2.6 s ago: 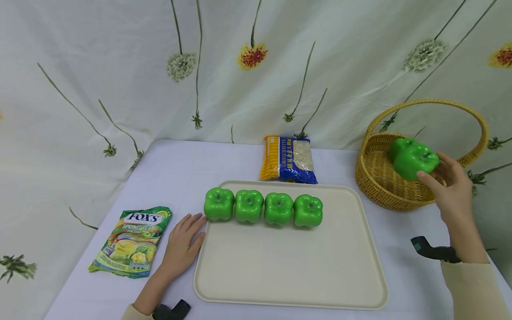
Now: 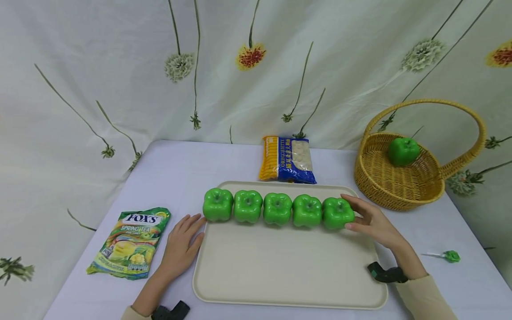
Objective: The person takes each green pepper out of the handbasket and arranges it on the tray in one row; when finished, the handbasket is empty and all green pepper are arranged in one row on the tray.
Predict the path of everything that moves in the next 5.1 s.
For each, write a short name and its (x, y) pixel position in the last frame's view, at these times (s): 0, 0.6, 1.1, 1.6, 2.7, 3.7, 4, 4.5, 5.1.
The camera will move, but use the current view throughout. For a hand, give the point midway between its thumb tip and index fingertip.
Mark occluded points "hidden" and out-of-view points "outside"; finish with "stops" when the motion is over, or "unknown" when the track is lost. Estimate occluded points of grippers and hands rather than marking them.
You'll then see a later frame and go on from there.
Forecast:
right hand: (333, 209) (331, 209) (334, 207) (365, 192) (420, 129) (404, 142) (403, 146) (405, 149) (409, 144)

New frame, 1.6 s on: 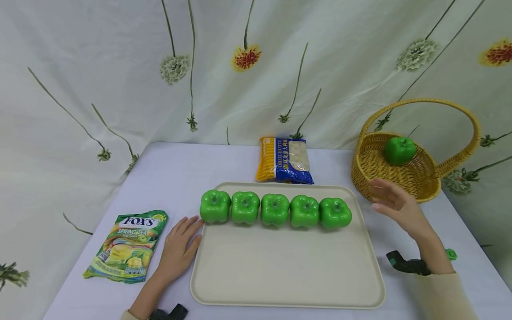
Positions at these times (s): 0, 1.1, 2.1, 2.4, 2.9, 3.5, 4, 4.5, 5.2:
green bell pepper: (400, 150) (400, 150) (399, 151) (399, 151) (402, 152) (406, 148) (414, 148) (417, 174) (370, 208)
right hand: (362, 191) (415, 128) (401, 141) (399, 145) (401, 148) (405, 143) (415, 145) (421, 176) (370, 205)

